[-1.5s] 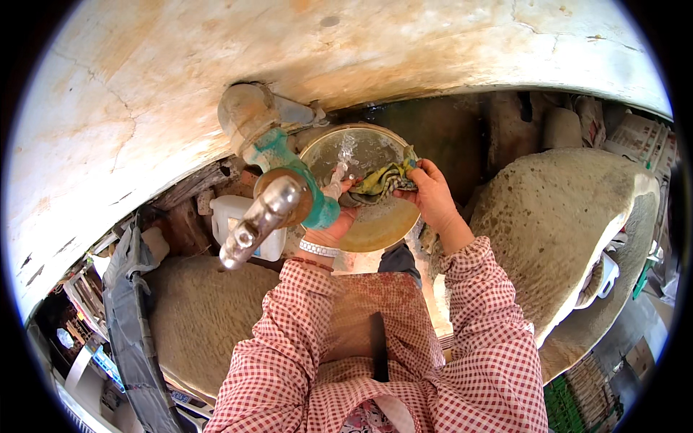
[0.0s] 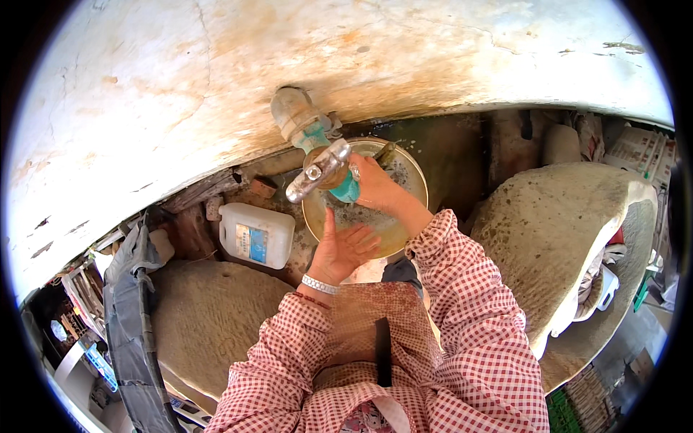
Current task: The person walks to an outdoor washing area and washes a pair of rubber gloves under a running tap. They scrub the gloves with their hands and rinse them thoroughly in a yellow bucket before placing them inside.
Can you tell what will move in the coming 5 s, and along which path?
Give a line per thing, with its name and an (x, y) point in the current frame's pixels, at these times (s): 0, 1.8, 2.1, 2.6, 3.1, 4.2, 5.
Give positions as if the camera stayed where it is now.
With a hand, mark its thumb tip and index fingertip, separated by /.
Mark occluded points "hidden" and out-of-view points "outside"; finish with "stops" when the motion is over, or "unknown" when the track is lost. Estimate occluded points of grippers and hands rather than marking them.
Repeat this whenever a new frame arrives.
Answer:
pair of yellow-blue striped rubber gloves: (379, 159) (347, 181) (358, 179) (352, 196) (355, 206) (338, 220) (307, 180)
left hand: (325, 208)/(359, 221) (348, 172)/(356, 167) (364, 198)/(367, 181) (352, 216)/(361, 211) (316, 175)/(344, 171) (301, 182)/(326, 175) (326, 174)/(337, 178)
right hand: (344, 180)/(346, 163) (362, 157)/(366, 167) (360, 137)/(349, 148) (377, 147)/(348, 161) (358, 164)/(353, 181) (390, 129)/(341, 133) (317, 221)/(329, 177)

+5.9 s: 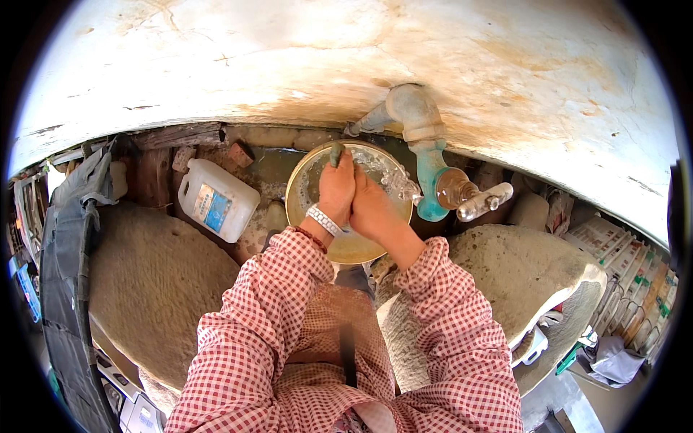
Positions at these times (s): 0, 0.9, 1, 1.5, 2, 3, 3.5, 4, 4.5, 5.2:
pair of yellow-blue striped rubber gloves: (337, 158) (338, 200) (343, 200) (345, 176) (341, 173) (363, 202) (390, 162) (352, 191) (355, 170) (376, 166)
left hand: (343, 152)/(354, 162) (333, 165)/(338, 175) (327, 160)/(338, 170) (339, 167)/(359, 173) (347, 168)/(362, 175) (341, 156)/(357, 162) (301, 156)/(363, 155) (285, 166)/(331, 149) (297, 170)/(353, 158) (345, 182)/(380, 186)
right hand: (353, 209)/(351, 166) (345, 253)/(349, 203) (351, 236)/(361, 193) (352, 162)/(344, 182) (357, 175)/(356, 179) (372, 170)/(364, 160) (408, 198)/(407, 180) (332, 204)/(343, 187) (341, 173)/(358, 167) (352, 157)/(365, 160)

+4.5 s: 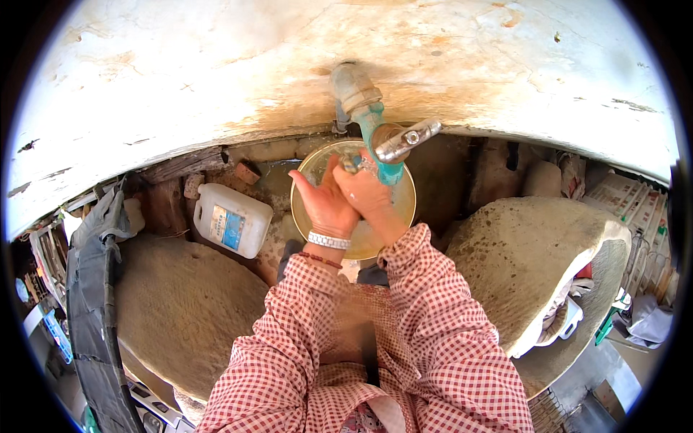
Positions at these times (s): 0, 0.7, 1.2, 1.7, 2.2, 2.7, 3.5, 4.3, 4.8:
pair of yellow-blue striped rubber gloves: (352, 165) (373, 157) (374, 155) (371, 180) (365, 170) (366, 176) (365, 198) (357, 206) (351, 199)
left hand: (295, 173)/(349, 153) (341, 176)/(380, 176) (321, 170)/(374, 175) (345, 161)/(348, 166) (370, 199)/(378, 206) (365, 213)/(366, 197) (346, 170)/(340, 155) (342, 168)/(352, 171) (331, 162)/(347, 163)
right hand: (339, 170)/(355, 162) (346, 153)/(362, 154) (366, 150)/(373, 152) (359, 164)/(359, 174) (349, 171)/(361, 171) (352, 177)/(360, 173) (384, 223)/(391, 201) (359, 152)/(362, 166) (344, 145)/(347, 154)

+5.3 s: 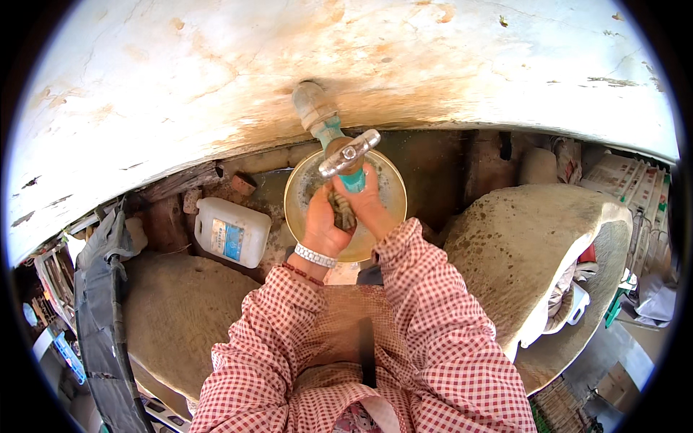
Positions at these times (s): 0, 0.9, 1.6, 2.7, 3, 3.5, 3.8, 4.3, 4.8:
pair of yellow-blue striped rubber gloves: (342, 209) (335, 171) (341, 171) (356, 185) (325, 195) (328, 195) (352, 187) (339, 185) (364, 201)
left hand: (321, 175)/(337, 175) (321, 182)/(339, 174) (331, 163)/(354, 157) (331, 172)/(341, 168) (310, 178)/(326, 173) (308, 174)/(326, 169) (332, 169)/(349, 160) (314, 188)/(360, 177) (325, 179)/(339, 178)
right hand: (326, 172)/(330, 173) (364, 160)/(357, 155) (343, 195)/(343, 156) (386, 161)/(385, 152) (317, 194)/(324, 186) (313, 180)/(324, 187) (342, 134)/(351, 144) (356, 211)/(365, 202) (424, 196)/(428, 180)

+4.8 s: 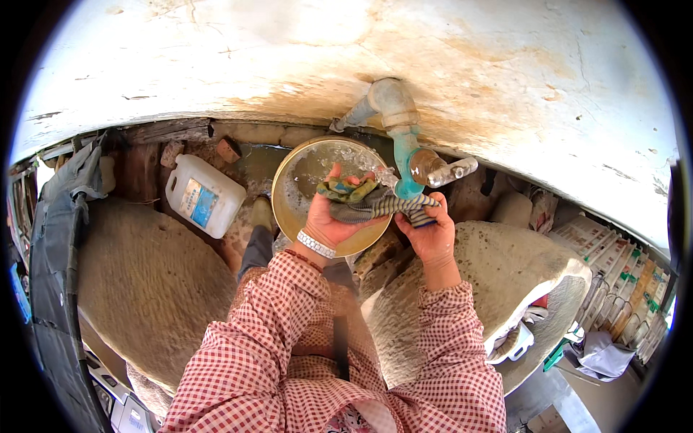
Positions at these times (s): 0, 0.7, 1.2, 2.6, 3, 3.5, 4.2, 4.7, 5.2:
pair of yellow-blue striped rubber gloves: (370, 202) (336, 180) (325, 184) (347, 190) (348, 175) (321, 171) (323, 182) (295, 197) (342, 182)
left hand: (338, 171)/(354, 174) (321, 153)/(338, 160) (311, 150)/(329, 157) (349, 160)/(361, 163) (330, 189)/(321, 133) (319, 147)/(332, 138) (332, 164)/(342, 172) (309, 154)/(319, 161) (344, 170)/(350, 170)
right hand: (426, 213)/(433, 200) (320, 173)/(325, 171) (335, 155)/(330, 163) (369, 130)/(365, 144) (342, 146)/(341, 147) (395, 184)/(361, 180) (340, 136)/(334, 153) (295, 158)/(306, 172) (351, 211)/(364, 165)

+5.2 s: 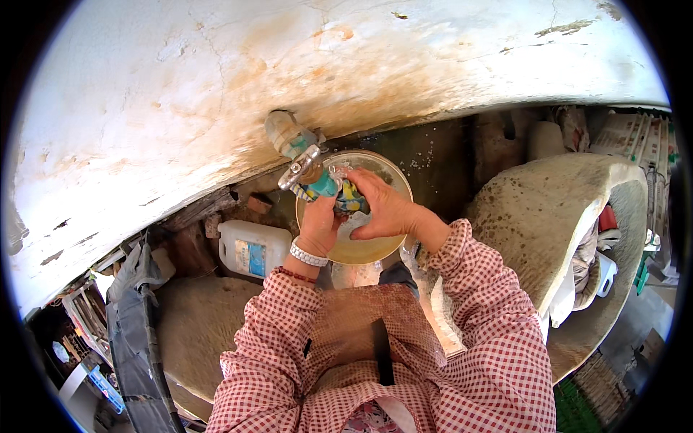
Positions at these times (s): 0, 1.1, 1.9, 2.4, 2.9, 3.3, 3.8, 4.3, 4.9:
pair of yellow-blue striped rubber gloves: (336, 195) hidden (337, 205) (342, 185) (359, 177) (333, 190) (347, 201) (310, 216) (350, 207)
left hand: (333, 184)/(341, 181) (295, 195)/(311, 189) (322, 186)/(331, 184) (307, 166)/(321, 161) (296, 180)/(302, 183) (324, 188)/(315, 182) (310, 184)/(316, 179) (293, 212)/(309, 192) (318, 189)/(334, 187)
right hand: (353, 216)/(345, 172) (306, 214)/(306, 190) (335, 163)/(345, 163) (350, 199)/(351, 182) (370, 187)/(374, 186) (349, 183)/(355, 180) (341, 183)/(344, 171) (282, 259)/(296, 249) (355, 164)/(353, 171)

